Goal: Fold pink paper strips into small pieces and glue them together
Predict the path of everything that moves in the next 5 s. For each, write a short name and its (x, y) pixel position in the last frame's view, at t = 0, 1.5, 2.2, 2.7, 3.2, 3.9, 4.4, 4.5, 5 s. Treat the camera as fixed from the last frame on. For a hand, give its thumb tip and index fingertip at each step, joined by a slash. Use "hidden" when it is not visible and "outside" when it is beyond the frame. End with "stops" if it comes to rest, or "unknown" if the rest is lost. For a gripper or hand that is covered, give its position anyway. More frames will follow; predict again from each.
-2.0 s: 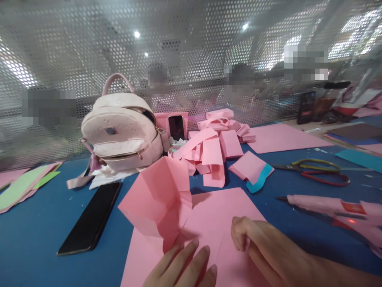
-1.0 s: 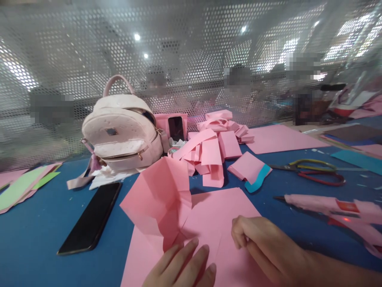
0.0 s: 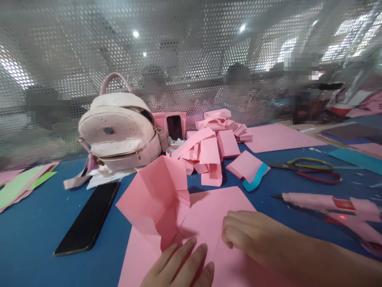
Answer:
right hand: (243, 240)/(236, 253) (233, 236)/(235, 237) (229, 229)/(229, 234) (236, 246)/(233, 253) outside/(230, 256) unknown

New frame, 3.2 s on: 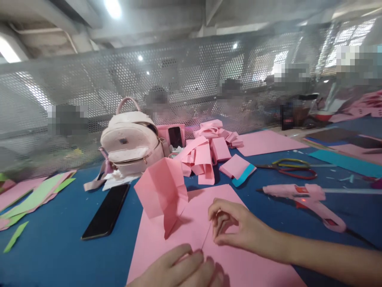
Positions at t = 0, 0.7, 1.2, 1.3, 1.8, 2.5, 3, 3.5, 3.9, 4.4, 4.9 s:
pink hot glue gun: (300, 195) (300, 195) (300, 195) (300, 195) (300, 195) (267, 205) (235, 215) (216, 202) (220, 203) (219, 220) (208, 219)
folded pink paper piece: (166, 198) (166, 198) (166, 198) (166, 198) (166, 196) (163, 193) (163, 194) (167, 189) (167, 188) (170, 190) (172, 190)
left hand: (213, 274)/(218, 268) (195, 273)/(191, 286) unknown
right hand: (216, 243)/(212, 223) outside/(192, 247) unknown

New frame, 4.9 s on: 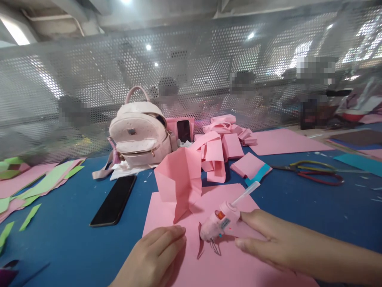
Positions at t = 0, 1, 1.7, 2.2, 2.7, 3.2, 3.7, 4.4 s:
pink hot glue gun: (223, 221) (214, 212) (221, 226) (228, 238) (235, 227) (238, 233) (248, 223) (272, 226)
right hand: (234, 238)/(223, 222) (220, 229)/(211, 213) unknown

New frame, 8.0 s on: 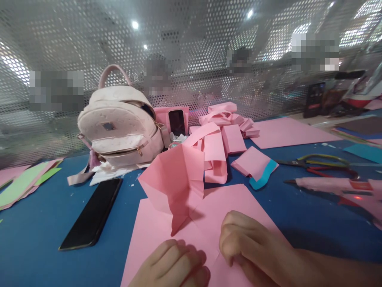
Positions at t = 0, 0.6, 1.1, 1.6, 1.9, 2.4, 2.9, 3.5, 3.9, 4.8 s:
left hand: (202, 270)/(206, 268) (205, 276)/(210, 259) (206, 280)/(211, 255) (209, 277)/(214, 255) (203, 272)/(206, 263) (194, 270)/(203, 247) (199, 279)/(207, 248) (201, 278)/(214, 252) (200, 277)/(208, 245) (193, 271)/(203, 243)
right hand: (238, 254)/(237, 270) (240, 256)/(239, 272) (244, 265)/(239, 275) (240, 255)/(241, 268) (237, 246)/(241, 263) (234, 245)/(238, 259) (233, 245)/(237, 258) (233, 246)/(236, 259) (234, 246)/(235, 258) (233, 247)/(238, 260)

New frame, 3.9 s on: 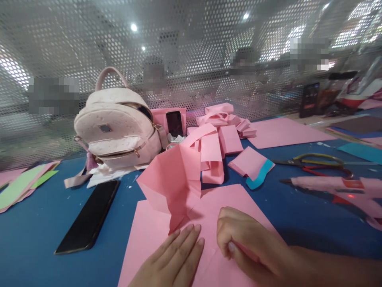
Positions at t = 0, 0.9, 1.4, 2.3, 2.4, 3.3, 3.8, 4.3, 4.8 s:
left hand: (197, 278)/(205, 245) (189, 272)/(199, 243) (186, 280)/(195, 250) (190, 276)/(202, 255) (198, 280)/(204, 248) (201, 281)/(206, 264) unknown
right hand: (229, 246)/(230, 258) (228, 247)/(233, 260) (230, 247)/(233, 260) (229, 247)/(231, 263) (229, 247)/(231, 263) (230, 246)/(231, 265) (231, 247)/(230, 262) (229, 247)/(227, 261) (224, 252)/(217, 264)

